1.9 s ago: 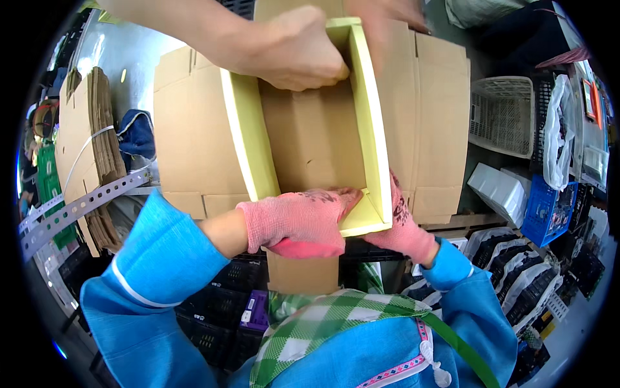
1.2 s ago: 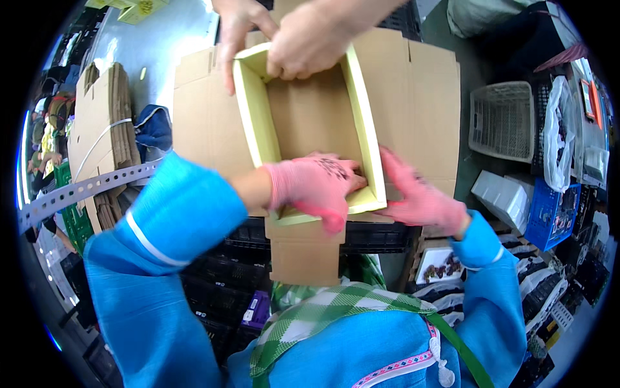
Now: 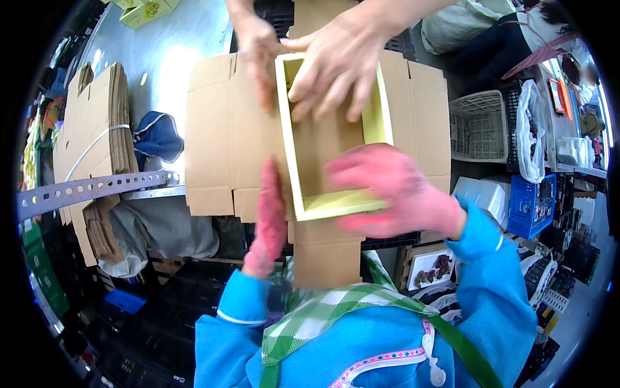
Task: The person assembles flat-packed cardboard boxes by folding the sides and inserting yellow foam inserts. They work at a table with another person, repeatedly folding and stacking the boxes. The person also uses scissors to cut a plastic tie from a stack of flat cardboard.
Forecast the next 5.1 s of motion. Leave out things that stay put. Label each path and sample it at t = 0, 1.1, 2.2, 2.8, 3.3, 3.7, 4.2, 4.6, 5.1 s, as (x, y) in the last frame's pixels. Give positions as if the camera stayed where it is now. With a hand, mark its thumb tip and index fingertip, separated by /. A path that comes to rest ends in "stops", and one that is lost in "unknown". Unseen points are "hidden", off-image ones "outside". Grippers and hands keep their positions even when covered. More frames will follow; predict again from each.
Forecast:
yellow cardboard box: (334, 136) (145, 25) stops
yellow cardboard box: (318, 141) (327, 135) (327, 147) (342, 158) (334, 136) (333, 118) (343, 121) (363, 125) (356, 116)
left hand: (258, 190)/(270, 155) (197, 171)/(184, 171) (274, 172)/(220, 154) (280, 253)/(299, 212) (296, 176)/(287, 159) (336, 180)/(317, 155) (345, 186)/(316, 179) (325, 193)/(339, 156) (347, 183)/(342, 166)
right hand: (345, 220)/(335, 174) (442, 161)/(446, 156) (391, 170)/(405, 161) (403, 224)/(384, 209) (379, 175)/(380, 162) (344, 173)/(339, 141) (376, 218)/(362, 203) (381, 176)/(400, 170) (379, 186)/(380, 166)

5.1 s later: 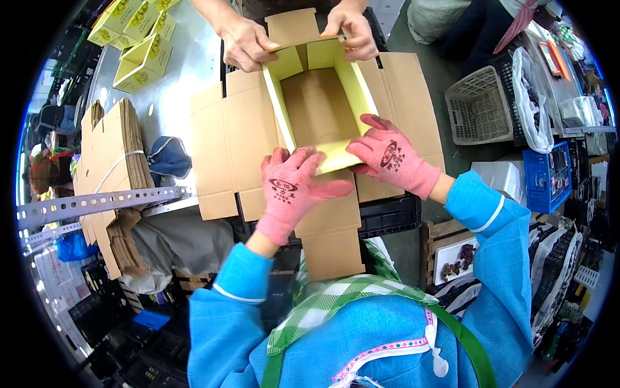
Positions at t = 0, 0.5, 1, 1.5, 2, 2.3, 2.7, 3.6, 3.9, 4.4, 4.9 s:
yellow cardboard box: (320, 109) (314, 119) (306, 137) (302, 128) (324, 122) (331, 122) (327, 126) (113, 67) stops
left hand: (327, 170)/(319, 156) (333, 189)/(340, 158) (334, 206)/(353, 165) (332, 193)/(342, 162) (269, 183)/(281, 167) (268, 175)/(289, 161) unknown
right hand: (362, 170)/(356, 150) (363, 180)/(367, 132) (362, 186)/(359, 137) (390, 154)/(377, 114) (333, 193)/(308, 173) (339, 196)/(304, 178) (333, 201)/(298, 177) (430, 113)/(434, 101) (426, 140)/(429, 135) (418, 144)/(430, 132) (381, 143)/(393, 132)

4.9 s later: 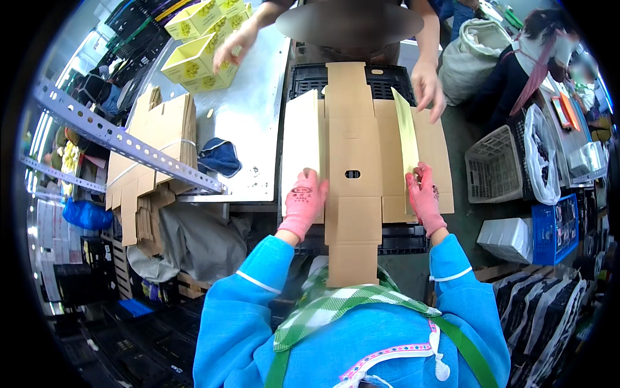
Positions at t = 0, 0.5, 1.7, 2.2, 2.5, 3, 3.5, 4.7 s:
yellow cardboard box: (352, 170) (352, 169) (351, 167) (351, 168) (353, 164) (353, 167) (352, 156) (356, 144)
left hand: (323, 183)/(311, 174) (307, 189)/(310, 165) (266, 181)/(253, 145) (315, 188)/(283, 166) (319, 168)/(306, 169) (305, 227)/(325, 189) (327, 188)/(330, 166) (349, 187)/(349, 181)
right hand: (403, 177)/(413, 171) (385, 191)/(413, 169) (390, 187)/(415, 167) (392, 179)/(416, 166) (404, 174)/(414, 171) (386, 203)/(386, 168) (388, 187)/(395, 171) (384, 201)/(394, 190)

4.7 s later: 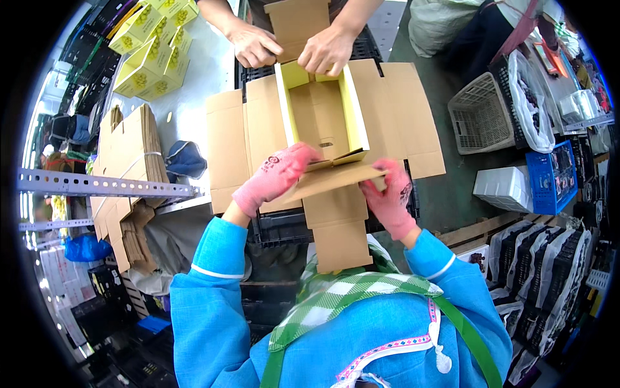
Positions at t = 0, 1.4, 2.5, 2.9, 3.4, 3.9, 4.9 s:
yellow cardboard box: (322, 116) (321, 130) (316, 117) (308, 119) (287, 106) (97, 84) (97, 84)
left hand: (317, 169)/(319, 159) (345, 195)/(358, 161) (341, 178)/(336, 139) (283, 162)/(289, 151) (294, 155)/(302, 154) (244, 168)/(256, 151) (224, 179)/(205, 184)
right hand: (363, 176)/(373, 162) (365, 193)/(366, 154) (393, 135)/(379, 102) (329, 192)/(318, 186) (337, 196)/(312, 189) (346, 147)/(352, 102) (430, 142)/(434, 139)

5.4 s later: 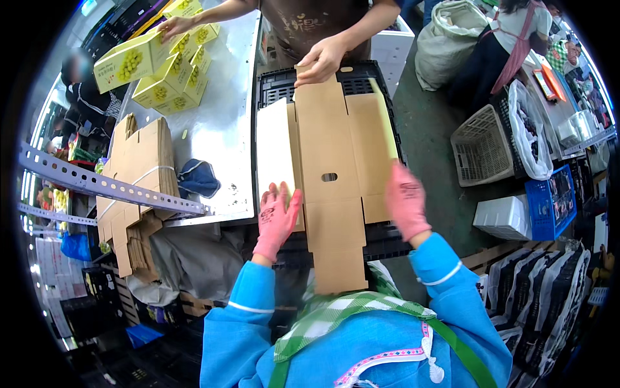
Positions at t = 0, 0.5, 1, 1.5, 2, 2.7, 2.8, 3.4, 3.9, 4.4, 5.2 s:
yellow cardboard box: (329, 172) (331, 170) (320, 165) (326, 156) (324, 178) (328, 148) (328, 148) (326, 151) (327, 144) (323, 144) (327, 151)
left hand: (293, 200)/(282, 181) (289, 196)/(258, 195) (282, 188)/(255, 182) (312, 207)/(303, 193) (275, 227)/(286, 212) (334, 206)/(333, 179) (340, 209)/(334, 185) (338, 197)/(319, 192) (304, 179)/(318, 176) (311, 172)/(290, 153) (331, 208)/(320, 201)
right hand: (388, 179)/(392, 165) (386, 181)/(404, 177) (366, 172)/(378, 166) (353, 186)/(352, 158) (383, 216)/(375, 213) (348, 197)/(342, 166) (350, 197)/(342, 166) (376, 229)/(377, 199) (359, 182)/(368, 157) (355, 188)/(357, 159) (363, 201)/(350, 183)

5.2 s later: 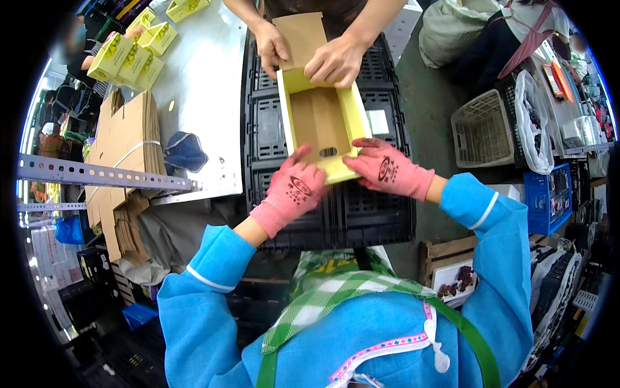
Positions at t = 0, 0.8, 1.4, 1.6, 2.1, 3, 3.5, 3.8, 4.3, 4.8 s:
yellow cardboard box: (323, 124) (317, 139) (314, 138) (316, 140) (315, 124) (330, 133) (322, 137) (318, 131) (315, 122) (314, 119)
left hand: (326, 187)/(314, 179) (346, 204)/(353, 171) (336, 204)/(358, 180) (339, 201)/(359, 180) (330, 190)/(324, 147) (289, 162)/(296, 149) (245, 149)/(262, 132) (269, 149)/(284, 135) (272, 159)/(277, 145) (272, 167)/(284, 151)
right hand: (361, 180)/(348, 161) (351, 189)/(358, 147) (351, 181)/(358, 136) (347, 179)/(355, 136) (383, 179)/(371, 135) (325, 194)/(310, 187) (377, 131)/(385, 113) (344, 136)/(347, 115) (355, 145)/(353, 130) (351, 148)/(352, 133)

